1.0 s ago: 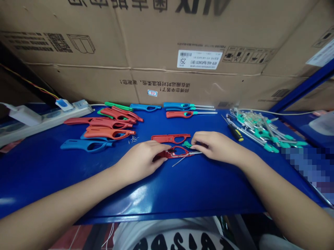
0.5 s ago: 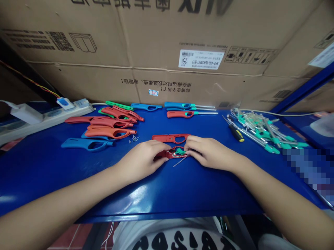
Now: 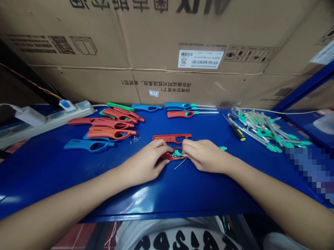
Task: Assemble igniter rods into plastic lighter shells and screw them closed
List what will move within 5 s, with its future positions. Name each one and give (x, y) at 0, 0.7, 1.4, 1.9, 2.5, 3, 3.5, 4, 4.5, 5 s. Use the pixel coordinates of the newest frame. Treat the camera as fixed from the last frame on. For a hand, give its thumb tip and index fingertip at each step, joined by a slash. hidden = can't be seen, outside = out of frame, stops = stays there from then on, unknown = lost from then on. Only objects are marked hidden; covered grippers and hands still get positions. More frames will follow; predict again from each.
small clear gas tank: hidden hidden hidden hidden hidden hidden (179, 143) (171, 146) (169, 146) (167, 154)
left hand: (168, 159)/(175, 154) (167, 160)/(175, 155) (168, 161)/(181, 154) (164, 161)/(180, 153) (167, 157)/(177, 149) (168, 157)/(175, 149) (176, 154)/(185, 150) (176, 151)/(178, 148) (177, 152)/(171, 150) (178, 158)/(175, 154)
right hand: (185, 154)/(186, 156) (185, 157)/(186, 159) (187, 155)/(184, 157) (211, 125)/(202, 118) (249, 125)/(253, 126) (252, 119)/(258, 123) (186, 143)/(187, 144) (178, 164)/(174, 161) (180, 159)/(180, 161) (183, 155)/(183, 158)

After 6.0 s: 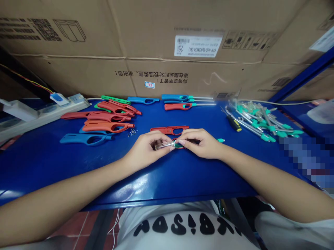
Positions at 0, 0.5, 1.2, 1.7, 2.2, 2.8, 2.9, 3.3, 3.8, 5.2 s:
right hand: (181, 143)/(177, 146) (181, 141)/(179, 141) (179, 144)/(178, 146) (179, 143)/(178, 147) (178, 145)/(175, 149) (179, 140)/(180, 141) (178, 140)/(179, 142) (178, 142)/(180, 145) (178, 138)/(181, 141) (178, 139)/(180, 140)

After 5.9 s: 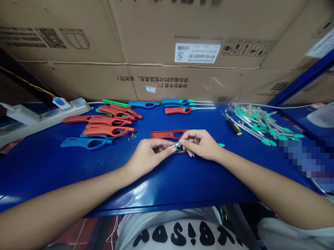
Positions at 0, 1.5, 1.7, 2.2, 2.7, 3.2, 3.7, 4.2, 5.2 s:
red lighter shell with metal igniter rod: (176, 152) (176, 152) (176, 152) (170, 147) (167, 147) (168, 146) (172, 146) (173, 146) (170, 149)
red shell cover half: (169, 134) (169, 134) (169, 134) (169, 134) (169, 134) (169, 134) (169, 134) (169, 134) (175, 137)
small clear gas tank: (169, 147) (162, 142) (161, 148) (161, 147) (162, 146) (163, 146) hidden hidden hidden
left hand: (176, 149)/(178, 147) (168, 145)/(171, 141) (166, 149)/(169, 145) (165, 148)/(168, 147) (163, 145)/(166, 147) (163, 146)/(165, 145) (169, 153)/(179, 149) (164, 151)/(180, 148) (163, 144)/(170, 135)
right hand: (177, 144)/(182, 146) (180, 133)/(183, 139) (182, 131)/(184, 136) (182, 135)/(180, 136) (182, 155)/(168, 150) (185, 147)/(179, 145) (185, 145)/(184, 146) (188, 145)/(185, 146) (186, 133)/(185, 132)

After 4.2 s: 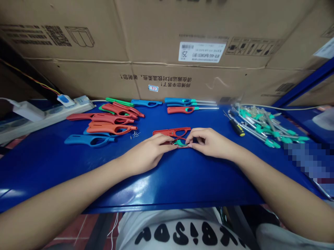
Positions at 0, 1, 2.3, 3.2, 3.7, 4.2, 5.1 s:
red lighter shell with metal igniter rod: (175, 145) (172, 148) (172, 149) (173, 145) (174, 139) (178, 136) (171, 147)
red shell cover half: (172, 132) (177, 137) (174, 145) (173, 142) (174, 136) (178, 133) (171, 145)
green plastic trigger: (179, 143) (179, 143) (182, 143) hidden hidden (186, 136) hidden
green plastic collar: (226, 143) (226, 143) (226, 143) (228, 141) (230, 131) (239, 132) (229, 138)
left hand: (166, 150)/(182, 148) (165, 143)/(172, 134) (167, 151)/(169, 145) (167, 147)/(169, 139) (169, 144)/(171, 136) (166, 139)/(169, 133) (172, 152)/(167, 147)
right hand: (190, 144)/(187, 145) (188, 132)/(187, 131) (184, 153)/(180, 141) (184, 148)/(182, 142) (189, 139)/(189, 135) (193, 136)/(192, 134) (184, 147)/(179, 144)

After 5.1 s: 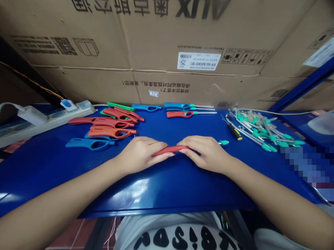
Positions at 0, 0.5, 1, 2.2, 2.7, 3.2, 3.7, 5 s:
red lighter shell with metal igniter rod: (170, 151) (171, 149) (164, 142) (166, 152) (166, 155) (166, 152) (170, 149) (177, 151)
red shell cover half: (170, 149) (171, 147) (164, 140) (166, 151) (166, 153) (166, 151) (170, 148) (177, 151)
green plastic trigger: hidden hidden hidden (170, 152) (171, 155) (171, 152) (174, 147) (186, 151)
green plastic collar: (224, 142) (221, 141) hidden (185, 153) (185, 155) (185, 152) (189, 146) (198, 146)
left hand: (171, 156)/(166, 151) (168, 153)/(167, 148) (160, 146)/(160, 142) (173, 157)/(161, 167) (170, 159)/(155, 165) (171, 156)/(158, 163) (168, 153)/(168, 149) (165, 160)/(173, 149)
right hand: (183, 151)/(178, 148) (184, 148)/(181, 147) (193, 142)/(189, 126) (184, 154)/(185, 152) (183, 158)/(185, 158) (183, 155)/(184, 155) (188, 150)/(190, 149) (228, 132)/(231, 128)

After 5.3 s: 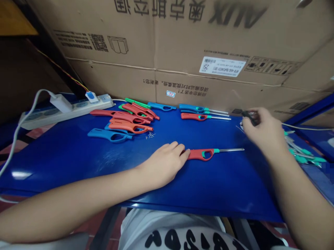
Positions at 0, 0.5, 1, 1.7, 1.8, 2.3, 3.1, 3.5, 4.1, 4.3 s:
red lighter shell with metal igniter rod: (194, 154) (191, 157) (194, 155) (200, 150) stops
red shell cover half: (194, 153) (191, 157) (194, 154) (200, 149) stops
green plastic collar: (217, 151) hidden hidden (224, 147) stops
black and yellow screwdriver: (249, 115) (178, 139) (190, 128) (232, 128) (233, 129) (232, 129) (233, 136) (231, 138) (235, 135) (235, 136)
small metal screw: hidden hidden (163, 122) (189, 139) (188, 139) (188, 137) (191, 152) (192, 156) (191, 152) (191, 151)
left hand: (180, 160)/(189, 151) (177, 161)/(188, 154) (180, 159)/(188, 154) (186, 140)/(192, 141) (183, 140)/(190, 138) (186, 140)/(188, 135) (193, 156)/(193, 155) (195, 165)/(192, 158) (193, 155)/(194, 155) (192, 155)/(192, 155)
right hand: (241, 120)/(242, 115) (180, 140)/(174, 138) (193, 127)/(188, 125) (232, 118)/(227, 126) (232, 119)/(227, 127) (231, 120)/(227, 127) (229, 123)/(228, 133) (225, 125)/(226, 136) (231, 122)/(232, 130) (231, 122)/(231, 130)

